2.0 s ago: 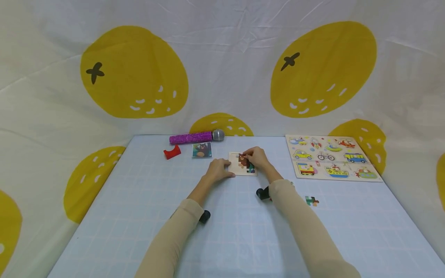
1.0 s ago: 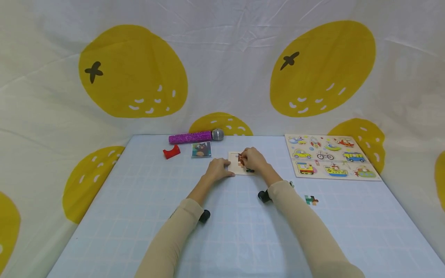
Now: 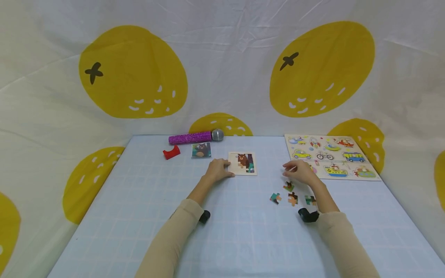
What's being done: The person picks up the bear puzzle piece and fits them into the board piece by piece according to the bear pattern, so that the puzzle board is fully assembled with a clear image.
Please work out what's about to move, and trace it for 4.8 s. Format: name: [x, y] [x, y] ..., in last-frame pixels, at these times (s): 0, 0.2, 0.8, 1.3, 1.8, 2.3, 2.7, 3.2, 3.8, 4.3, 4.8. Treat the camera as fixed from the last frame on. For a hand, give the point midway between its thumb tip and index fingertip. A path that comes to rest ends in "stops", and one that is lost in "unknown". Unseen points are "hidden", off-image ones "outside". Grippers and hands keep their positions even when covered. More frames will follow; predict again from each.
olive-green and dark puzzle piece: [289, 186] [289, 186] [289, 186] [288, 186] [283, 169] [270, 163] [252, 163] [250, 164] [244, 164] [242, 163] [236, 161]
left hand: [232, 170] [232, 170] [232, 170] [232, 170] [233, 169] [240, 162] [250, 161] [247, 165] [244, 165] [243, 165] [236, 164]
right hand: [284, 171] [290, 179] [290, 186] [290, 188] [286, 167] [272, 161] [256, 163] [251, 167] [246, 163] [245, 162] [240, 160]

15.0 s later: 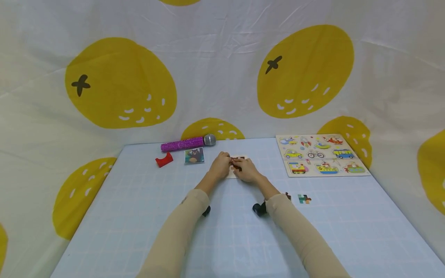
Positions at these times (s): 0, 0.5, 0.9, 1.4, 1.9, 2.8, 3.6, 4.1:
orange and brown puzzle piece: [289, 195] [289, 195] [289, 195] [289, 195] [288, 196] [288, 197] [290, 197] [289, 182]
right hand: [233, 167] [233, 166] [233, 167] [233, 166] [237, 171] [283, 200] [284, 192] [289, 175]

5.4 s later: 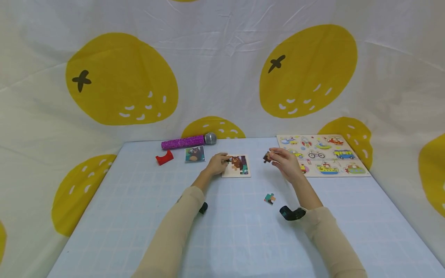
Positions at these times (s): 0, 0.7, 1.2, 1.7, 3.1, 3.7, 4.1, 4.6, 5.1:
orange and brown puzzle piece: [268, 158] [265, 160] [253, 161] [235, 169] stops
right hand: [270, 152] [262, 153] [250, 158] [234, 171] [237, 174] [240, 173] stops

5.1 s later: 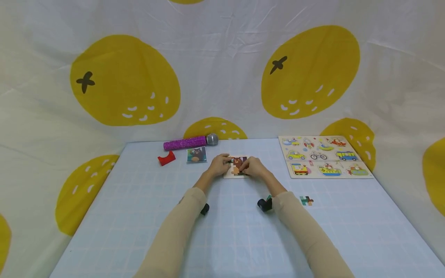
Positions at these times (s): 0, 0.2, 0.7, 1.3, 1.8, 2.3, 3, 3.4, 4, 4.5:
green and teal puzzle piece with an orange corner: [307, 201] [307, 201] [307, 201] [307, 201] [307, 201] [306, 201] [306, 200] [307, 200] [277, 158] [263, 150]
right hand: [242, 172] [241, 174] [237, 174] [244, 177] [278, 179] [304, 195] [304, 203] [308, 203] [281, 159] [265, 151]

